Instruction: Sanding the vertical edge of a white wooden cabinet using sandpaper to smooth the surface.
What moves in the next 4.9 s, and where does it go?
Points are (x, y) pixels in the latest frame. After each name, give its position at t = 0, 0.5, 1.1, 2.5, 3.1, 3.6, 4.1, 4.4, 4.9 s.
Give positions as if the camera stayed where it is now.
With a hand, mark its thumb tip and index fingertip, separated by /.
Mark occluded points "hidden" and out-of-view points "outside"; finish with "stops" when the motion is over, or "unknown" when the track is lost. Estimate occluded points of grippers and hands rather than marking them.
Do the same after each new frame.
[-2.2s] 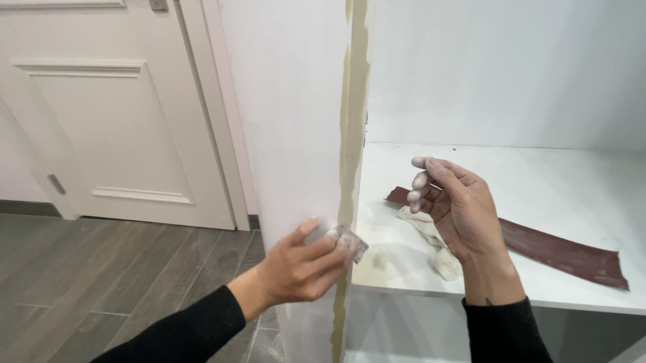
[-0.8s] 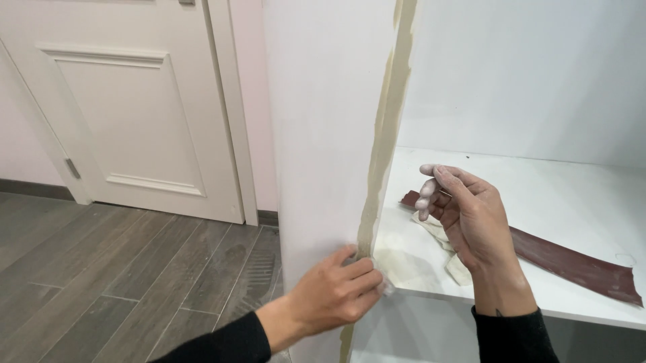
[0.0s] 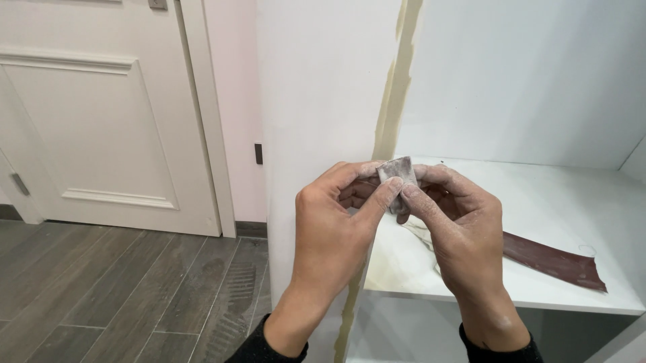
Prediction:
small worn gray sandpaper pad: (398, 179) (414, 185) (360, 226) (368, 246) (371, 241) (372, 236) (367, 234) (373, 220) (364, 248)
left hand: (397, 181)/(397, 174) (358, 165)/(346, 136) (302, 151)/(297, 134) (309, 158)/(298, 135) (310, 159)/(297, 135) stops
right hand: (400, 185)/(396, 183) (418, 187)/(424, 187) (362, 248)/(366, 227) (371, 251)/(391, 232) (370, 252)/(381, 232) (376, 241)/(378, 226) (370, 240)/(374, 223) (378, 229)/(381, 210) (366, 253)/(367, 236)

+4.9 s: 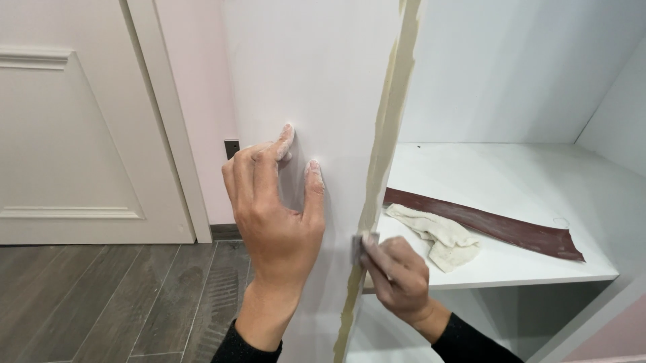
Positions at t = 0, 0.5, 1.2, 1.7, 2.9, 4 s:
small worn gray sandpaper pad: (363, 249) (377, 208) (372, 215) (361, 247) (372, 197) (381, 180)
right hand: (366, 253)/(367, 236) (375, 218)/(384, 193) (373, 224)/(376, 203) (370, 248)/(365, 235) (379, 200)/(379, 183) (385, 183)/(386, 170)

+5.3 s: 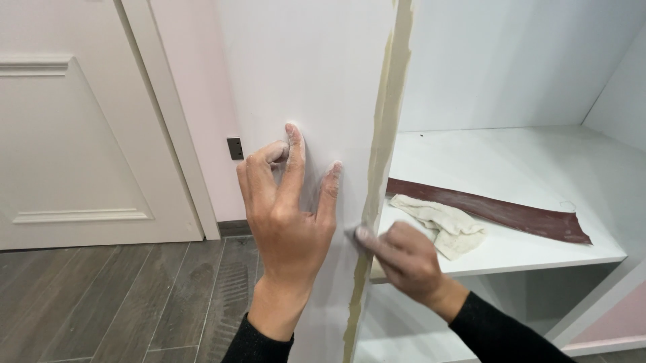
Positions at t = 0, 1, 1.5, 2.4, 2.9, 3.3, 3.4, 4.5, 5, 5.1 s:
small worn gray sandpaper pad: (356, 237) (365, 253) (376, 195) (368, 240) (356, 240) (361, 226) (367, 219) (353, 342) hidden hidden
left hand: (334, 163)/(295, 127) (337, 162)/(295, 127) (337, 161)/(294, 128) (308, 159)/(295, 126) (306, 160)/(294, 127) (308, 161)/(297, 128) (306, 159)/(293, 126) (388, 192)/(323, 114) (380, 219)/(321, 113) (378, 215)/(315, 112)
right hand: (366, 244)/(362, 231) (382, 249)/(366, 242) (386, 197)/(379, 187) (379, 247)/(367, 232) (366, 248)/(358, 236) (378, 232)/(365, 223) (377, 224)/(370, 212) (363, 358)/(342, 348) unknown

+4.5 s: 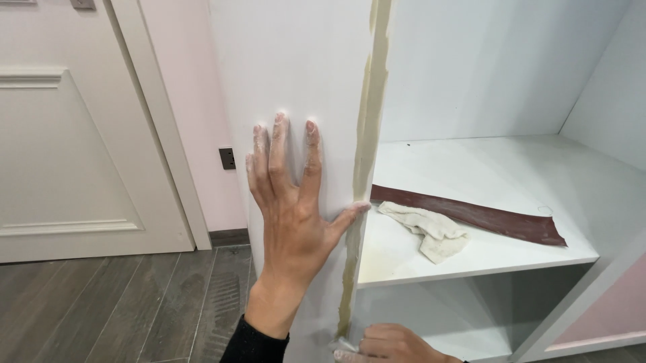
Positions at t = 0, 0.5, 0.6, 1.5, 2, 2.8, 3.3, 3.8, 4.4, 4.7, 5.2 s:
long maroon sandpaper strip with printed back: (469, 213) (469, 213) (469, 213) (464, 211) (477, 216) (483, 217) (464, 209) (535, 312) (428, 292) (420, 290) (418, 298)
left hand: (375, 199)/(313, 128) (369, 226)/(311, 127) (367, 222)/(306, 126) (373, 193)/(313, 122) (365, 192)/(309, 120) (367, 190)/(317, 121) (423, 201)/(412, 162) (430, 223)/(427, 222) (382, 220)/(384, 219) (372, 218)/(377, 217) (370, 227)/(359, 233)

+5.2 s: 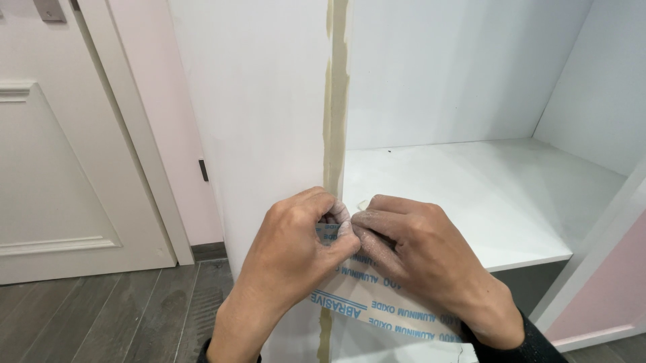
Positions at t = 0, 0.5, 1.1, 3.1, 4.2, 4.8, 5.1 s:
long maroon sandpaper strip with printed back: (389, 297) (405, 259) (378, 277) (483, 99) (443, 219) stops
small maroon sandpaper piece with printed back: hidden hidden hidden (159, 188) (326, 226) (338, 237) (353, 239)
left hand: (346, 230)/(335, 236) (343, 229)/(337, 245) (348, 214)/(346, 227) (146, 153)/(144, 158) (320, 203)/(314, 191) (321, 202)/(322, 200) (324, 212)/(329, 203)
right hand: (358, 230)/(362, 243) (354, 238)/(376, 250) (360, 228)/(359, 221) (546, 164)/(570, 166) (329, 215)/(327, 186) (349, 196)/(343, 193) (360, 194)/(355, 190)

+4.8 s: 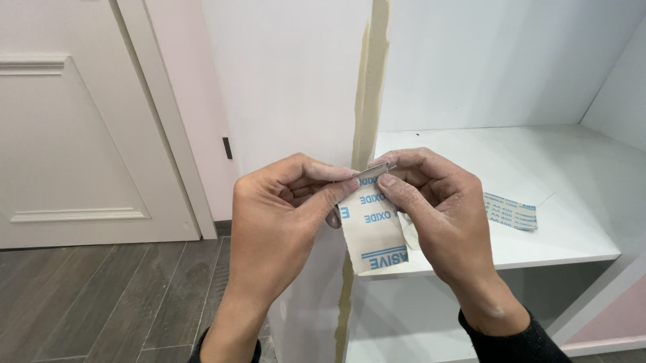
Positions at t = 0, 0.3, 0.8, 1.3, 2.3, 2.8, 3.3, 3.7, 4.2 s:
small maroon sandpaper piece with printed back: (370, 220) (386, 223) (374, 214) (372, 205) (377, 168) (388, 213) (386, 213) (385, 211) (374, 227)
left hand: (355, 183)/(356, 180) (358, 193)/(364, 183) (362, 183)/(362, 161) (358, 181)/(363, 168) (362, 178)/(370, 201) (355, 204)/(345, 232) (359, 207)/(360, 235) (317, 167)/(309, 187) (313, 169)/(299, 201)
right hand: (384, 177)/(376, 173) (395, 176)/(390, 171) (397, 180)/(394, 166) (379, 178)/(377, 173) (375, 204)/(374, 201) (373, 209)/(368, 205) (368, 205)/(362, 212) (365, 207)/(369, 207) (357, 222)/(367, 225)

